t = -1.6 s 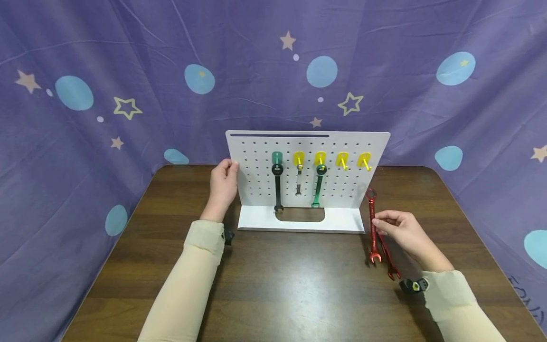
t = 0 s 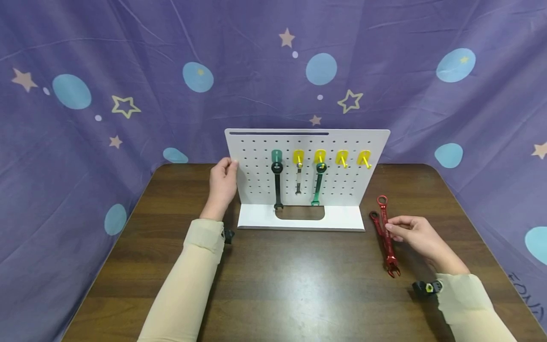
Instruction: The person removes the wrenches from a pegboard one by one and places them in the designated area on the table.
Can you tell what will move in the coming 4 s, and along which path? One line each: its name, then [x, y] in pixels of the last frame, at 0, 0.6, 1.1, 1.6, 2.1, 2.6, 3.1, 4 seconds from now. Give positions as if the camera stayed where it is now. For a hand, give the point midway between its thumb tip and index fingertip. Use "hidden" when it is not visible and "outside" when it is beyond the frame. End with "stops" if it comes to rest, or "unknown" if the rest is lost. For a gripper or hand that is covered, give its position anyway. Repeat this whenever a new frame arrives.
red combination wrench: [386, 230] [391, 233] [394, 236] [395, 239] [395, 241] stops
right hand: [380, 225] [383, 227] [386, 230] [386, 232] [386, 234] [387, 237] [388, 239] [391, 239]

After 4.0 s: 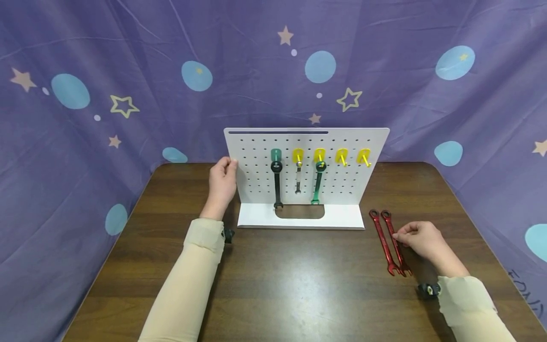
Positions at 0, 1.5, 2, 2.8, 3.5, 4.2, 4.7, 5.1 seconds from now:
right hand: [391, 237] [376, 214] [366, 210] [352, 203] [344, 201] [335, 199] [330, 196] [324, 193]

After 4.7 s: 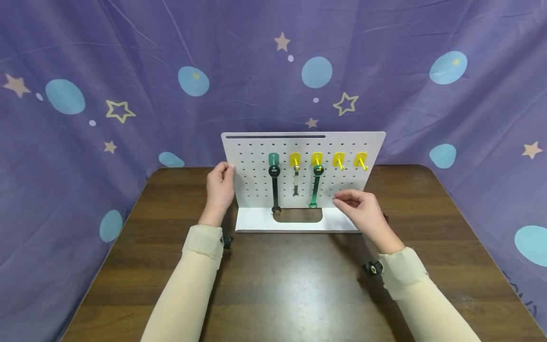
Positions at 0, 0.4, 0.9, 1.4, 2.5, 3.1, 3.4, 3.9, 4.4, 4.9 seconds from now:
teal green combination wrench: [315, 187] [315, 187] [315, 187] [315, 187] [314, 188] [316, 192] [317, 195] [319, 197] stops
right hand: [328, 199] [322, 196] [317, 194] [313, 192] [308, 188] [309, 192] [310, 194] [312, 196] stops

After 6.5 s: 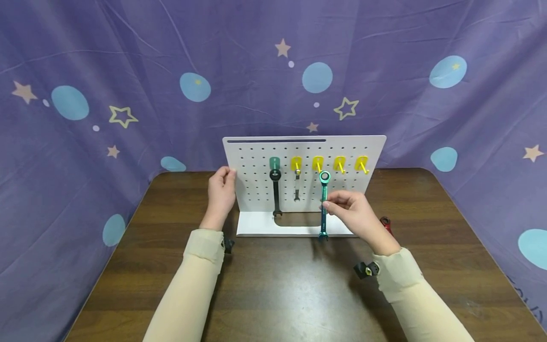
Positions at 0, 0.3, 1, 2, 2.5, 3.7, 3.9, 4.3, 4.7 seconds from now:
teal green combination wrench: [324, 205] [326, 205] [333, 209] [341, 214] [346, 216] [359, 220] [361, 222] [364, 224] [366, 226]
right hand: [318, 203] [319, 204] [326, 207] [334, 212] [339, 214] [353, 218] [354, 220] [357, 221] [359, 222]

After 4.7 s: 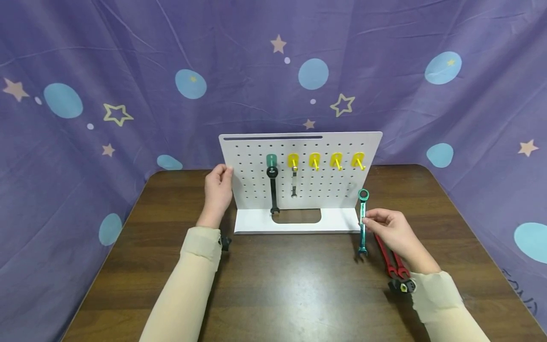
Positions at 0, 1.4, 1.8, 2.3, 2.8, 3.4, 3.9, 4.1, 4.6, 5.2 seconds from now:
teal green combination wrench: [363, 222] [378, 229] [380, 231] [384, 234] [388, 234] [396, 236] [399, 238] [400, 239] [402, 240] [405, 242]
right hand: [357, 218] [371, 223] [374, 225] [377, 227] [381, 227] [388, 230] [391, 232] stops

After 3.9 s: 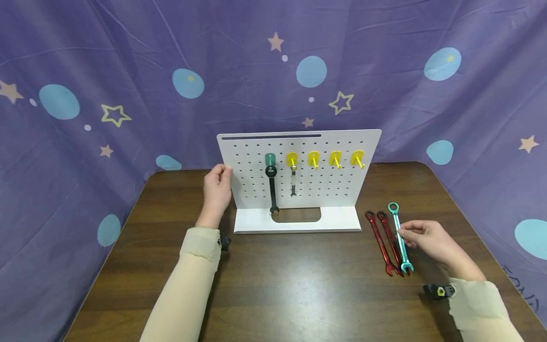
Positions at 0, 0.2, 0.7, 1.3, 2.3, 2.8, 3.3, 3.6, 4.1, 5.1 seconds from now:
right hand: [392, 230] [393, 231] [394, 232] [395, 231] [396, 236] [397, 237] [396, 238] [397, 238] [396, 236] [376, 219]

